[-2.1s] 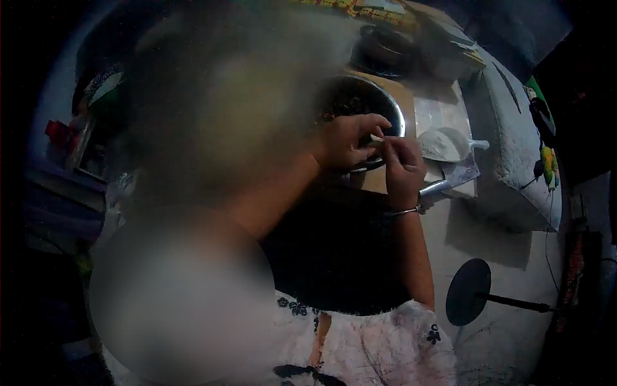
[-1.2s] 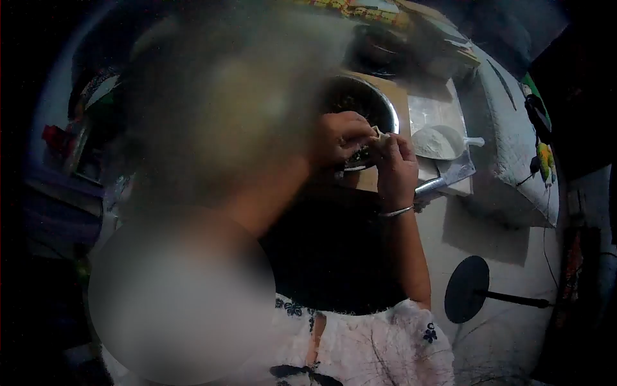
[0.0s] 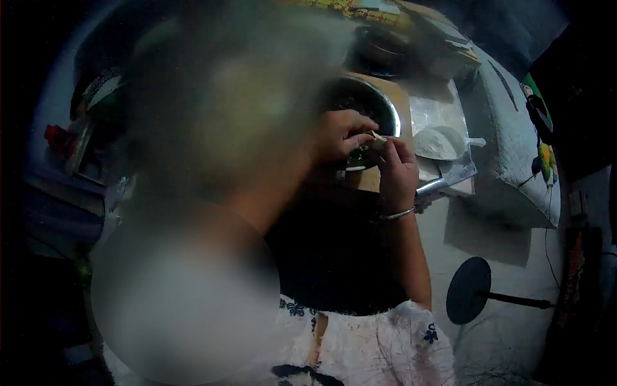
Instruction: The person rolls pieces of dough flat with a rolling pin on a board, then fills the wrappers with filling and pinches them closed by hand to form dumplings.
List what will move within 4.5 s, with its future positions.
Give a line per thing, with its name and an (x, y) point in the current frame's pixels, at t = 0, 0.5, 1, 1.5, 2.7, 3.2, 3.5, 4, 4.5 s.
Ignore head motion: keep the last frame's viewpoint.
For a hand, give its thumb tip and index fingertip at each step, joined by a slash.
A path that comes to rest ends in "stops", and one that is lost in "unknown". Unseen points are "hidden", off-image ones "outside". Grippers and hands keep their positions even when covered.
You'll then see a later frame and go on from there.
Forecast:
filled dumpling: (377, 141) (374, 142) (376, 141) (371, 140) (353, 137) (352, 142) stops
left hand: (368, 135)/(371, 127) (367, 140)/(366, 136) (366, 140)/(368, 133) (358, 137)/(357, 132) (348, 138)/(349, 132) (351, 146)/(352, 138) (353, 145)/(352, 138) stops
right hand: (392, 142)/(385, 138) (389, 139)/(382, 137) (390, 140)/(383, 137) (387, 139)/(381, 135) (362, 140)/(363, 134) (360, 141)/(362, 139) (361, 144)/(363, 145) (366, 141)/(367, 139) (365, 141)/(366, 141)

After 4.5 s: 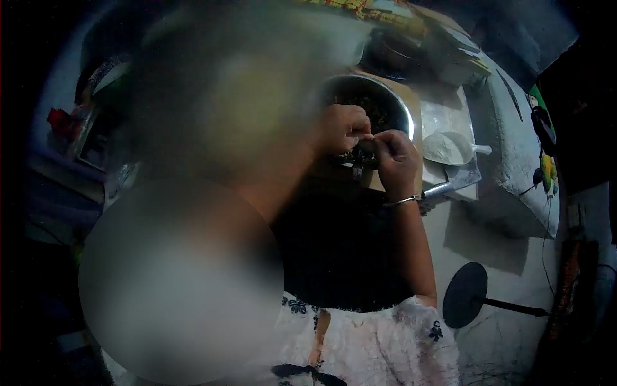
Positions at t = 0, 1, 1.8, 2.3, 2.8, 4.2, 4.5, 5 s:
left hand: (364, 137)/(365, 133) (361, 136)/(362, 132) (274, 114)/(272, 113) (277, 113)/(278, 109) (285, 106)/(286, 104) (332, 116)/(337, 112) (323, 122)/(327, 118) (323, 120)/(325, 114)
right hand: (377, 139)/(379, 139) (374, 139)/(377, 131) (387, 142)/(386, 137) (426, 140)/(421, 137) (412, 150)/(418, 149) (412, 146)/(415, 146) (383, 166)/(392, 152) (384, 160)/(387, 159)

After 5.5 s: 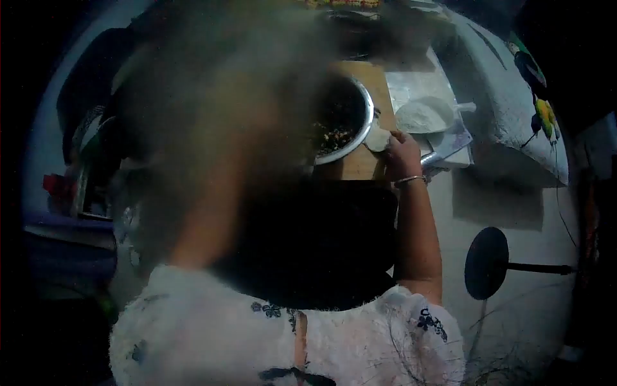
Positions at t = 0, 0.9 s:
flat round dough wrapper: (377, 138) (259, 114)
right hand: (389, 134)/(387, 132) (327, 161)/(314, 157)

